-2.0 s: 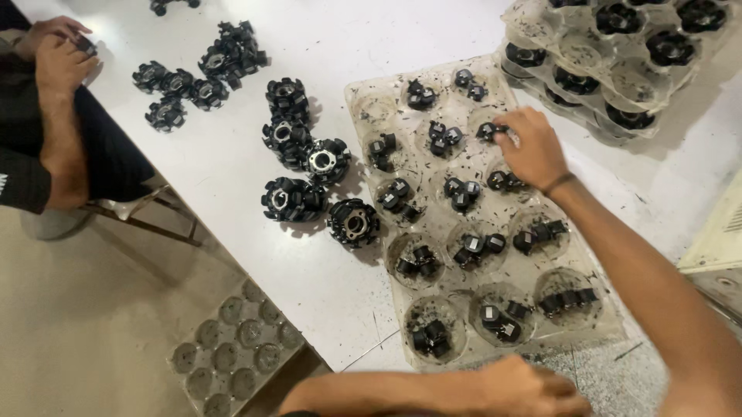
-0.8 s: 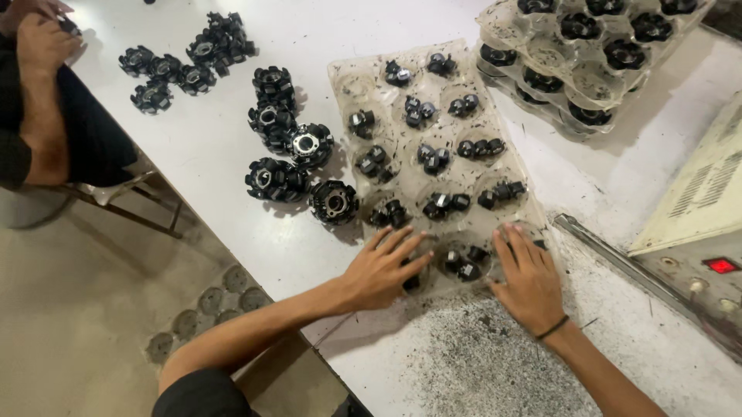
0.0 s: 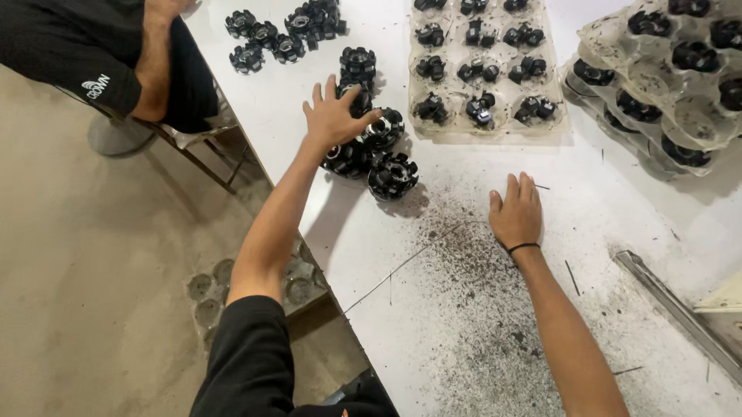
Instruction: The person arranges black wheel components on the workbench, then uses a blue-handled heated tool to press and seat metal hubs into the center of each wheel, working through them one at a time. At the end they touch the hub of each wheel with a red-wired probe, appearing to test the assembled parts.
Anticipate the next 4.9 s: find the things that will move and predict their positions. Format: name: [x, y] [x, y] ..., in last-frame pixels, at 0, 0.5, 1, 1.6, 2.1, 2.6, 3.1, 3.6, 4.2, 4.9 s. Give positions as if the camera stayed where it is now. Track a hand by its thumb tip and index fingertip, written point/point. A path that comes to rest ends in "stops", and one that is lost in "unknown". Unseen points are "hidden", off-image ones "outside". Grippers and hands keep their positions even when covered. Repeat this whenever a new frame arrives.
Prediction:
black wheel with metal hub: [393, 176] [400, 188] [534, 279] [558, 303] [548, 297] [543, 282] [619, 397] [619, 397] [613, 390] [640, 396]
black wheel with metal hub: [340, 156] [340, 156] [467, 264] [479, 279] [479, 279] [488, 263] [479, 263] [479, 263] [492, 254] [544, 390]
black wheel with metal hub: [383, 126] [403, 143] [528, 234] [554, 246] stops
black wheel with metal hub: [357, 63] [357, 63] [357, 63] [356, 63] [395, 127] [465, 207] stops
black wheel with metal hub: [355, 100] [371, 111] [492, 190] [515, 200] stops
left hand: [389, 119]/[368, 84] [399, 139]/[383, 97] [512, 228]/[503, 183] [383, 104]/[384, 68] [425, 183]/[422, 139] [483, 296]/[501, 228] [373, 316]/[330, 278] [362, 277]/[364, 268] [502, 301]/[508, 257] [510, 401]/[536, 396]
right hand: [488, 188]/[512, 166] [390, 206]/[401, 165] [509, 289]/[527, 252] [538, 310]/[558, 278] [508, 310]/[549, 264] [521, 279]/[559, 255] [511, 364]/[536, 334] [445, 332]/[456, 288] [588, 397]/[614, 375] [613, 408]/[638, 399]

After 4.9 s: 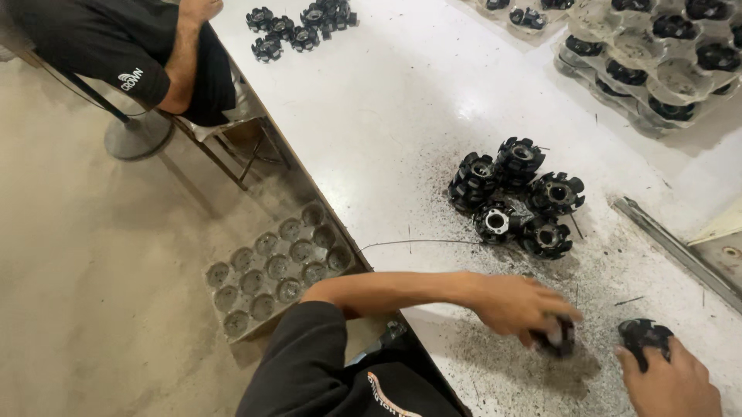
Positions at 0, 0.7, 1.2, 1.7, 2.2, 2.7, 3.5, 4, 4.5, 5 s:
black wheel with metal hub: [645, 343] [634, 408] [679, 413] [709, 401] [697, 394] [721, 408] outside stops
black wheel with metal hub: [554, 335] [695, 368] outside outside stops
black wheel with metal hub: [546, 237] [546, 237] [546, 237] [546, 237] [586, 295] outside outside outside stops
black wheel with metal hub: hidden hidden hidden hidden [547, 246] [547, 246] [550, 261] outside outside outside
black wheel with metal hub: [496, 221] [496, 221] [496, 221] [496, 221] [496, 221] [496, 221] [496, 221] [496, 221] [496, 221] [533, 249]
left hand: [523, 346]/[547, 341] [682, 398]/[715, 378] [737, 403]/outside [678, 342]/[713, 315] [560, 315]/[563, 298] outside/[705, 405] [540, 286]/[543, 265] outside [565, 307]/[570, 274] [525, 273]/[522, 255]
right hand: [620, 358]/[644, 349] [618, 402]/[646, 398] [634, 411]/outside [645, 416]/outside [660, 392]/[681, 401] outside outside outside outside outside

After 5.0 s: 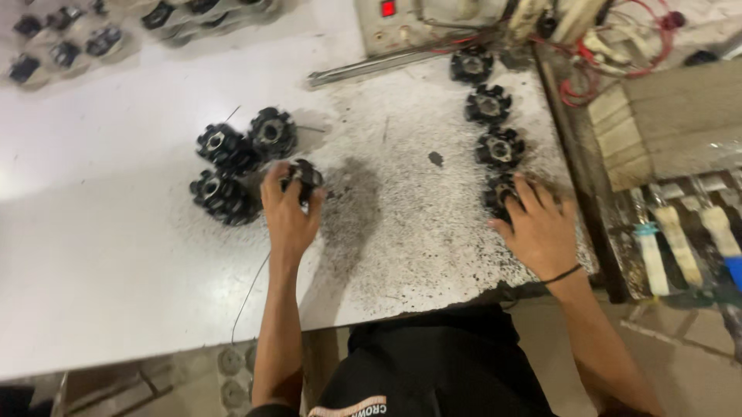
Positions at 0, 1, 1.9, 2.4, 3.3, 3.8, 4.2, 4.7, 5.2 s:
black wheel with metal hub: [300, 182] [521, 245] [522, 252] stops
black wheel with metal hub: hidden [285, 185] [400, 129] [409, 114] [427, 77] stops
black wheel with metal hub: [271, 132] [271, 132] [293, 128] [438, 158] [436, 122] stops
black wheel with metal hub: hidden hidden hidden [281, 139] [281, 139] [397, 178] [441, 175] [449, 162] [445, 163]
black wheel with metal hub: hidden hidden hidden hidden hidden [282, 146] [282, 146] [282, 146] [348, 168]
left hand: [326, 195]/[309, 188] [388, 189]/[375, 159] [323, 150]/[310, 136] [411, 140]/[412, 113] [368, 120]/[352, 100] [395, 200]/[394, 181] [435, 151]/[435, 124] [391, 140]/[379, 107] [349, 199]/[345, 169]
right hand: [494, 224]/[512, 202] [502, 268]/[524, 252] [413, 155]/[413, 138] [443, 191]/[446, 171] [435, 166]/[449, 140] [438, 145]/[445, 130] [446, 207]/[454, 187] [424, 191]/[446, 171] [436, 192]/[450, 174]

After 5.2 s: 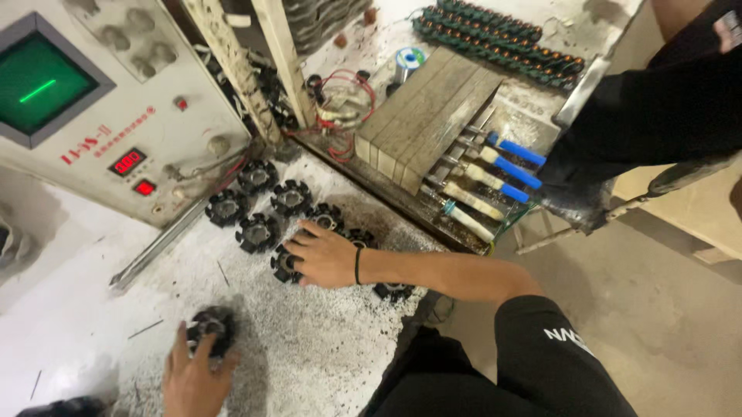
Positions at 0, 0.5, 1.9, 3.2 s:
black wheel with metal hub: [210, 331] [333, 321] [333, 290] [326, 290]
black wheel with metal hub: hidden hidden outside [362, 323]
left hand: [235, 354]/[211, 332] [325, 343]/[322, 309] outside [340, 312]/[331, 288]
right hand: [305, 287]/[306, 264] [351, 334]/[328, 308] [356, 311]/[355, 281] [374, 347]/[368, 326]

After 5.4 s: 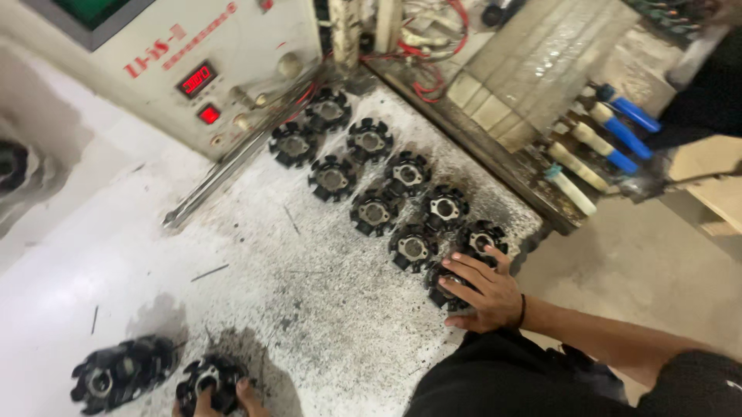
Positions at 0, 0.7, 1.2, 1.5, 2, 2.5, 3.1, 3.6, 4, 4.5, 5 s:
black wheel with metal hub: hidden [334, 298] [281, 232] [268, 220] [251, 178] stops
black wheel with metal hub: hidden [209, 386] [265, 317] [328, 260] [293, 220] [289, 215] [283, 211] [285, 214] [287, 221] stops
black wheel with metal hub: [102, 381] [102, 381] [102, 381] [102, 381] [102, 381] [101, 372] [296, 303] [336, 261] [329, 257] stops
black wheel with metal hub: hidden hidden hidden hidden hidden hidden [191, 337] [191, 337] [195, 329] [371, 308] [368, 291]
right hand: [446, 322]/[443, 279] [391, 307]/[374, 289] [306, 249]/[296, 226] [341, 247]/[321, 235] [304, 246]/[306, 219] [328, 247]/[318, 218] [303, 231]/[292, 211] [349, 279]/[346, 249] [351, 276]/[332, 243] [354, 258]/[331, 244] [377, 313]/[362, 285]

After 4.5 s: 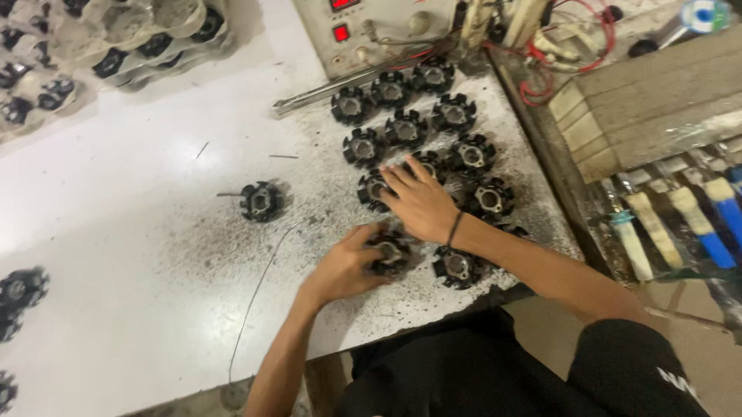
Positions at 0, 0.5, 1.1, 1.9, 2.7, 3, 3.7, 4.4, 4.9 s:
black wheel with metal hub: [388, 253] [394, 238] [393, 237] [395, 230] [392, 231] [392, 231] [387, 236] [379, 250] [379, 250]
black wheel with metal hub: [260, 202] [260, 202] [265, 197] [316, 195] [401, 303] [410, 286] stops
left hand: [379, 277]/[374, 255] [383, 213]/[378, 191] [292, 202]/[271, 199] [341, 201]/[316, 197] [425, 322]/[399, 301] [393, 278]/[387, 252] [387, 263]/[386, 237] [343, 276]/[326, 244] [322, 271]/[309, 246]
right hand: [399, 216]/[387, 195] [392, 267]/[393, 238] [405, 240]/[403, 232] [404, 235]/[407, 235] [426, 262]/[415, 254] [522, 255]/[514, 245] [431, 325]/[437, 287] [490, 284]/[534, 257] [504, 275]/[537, 249]

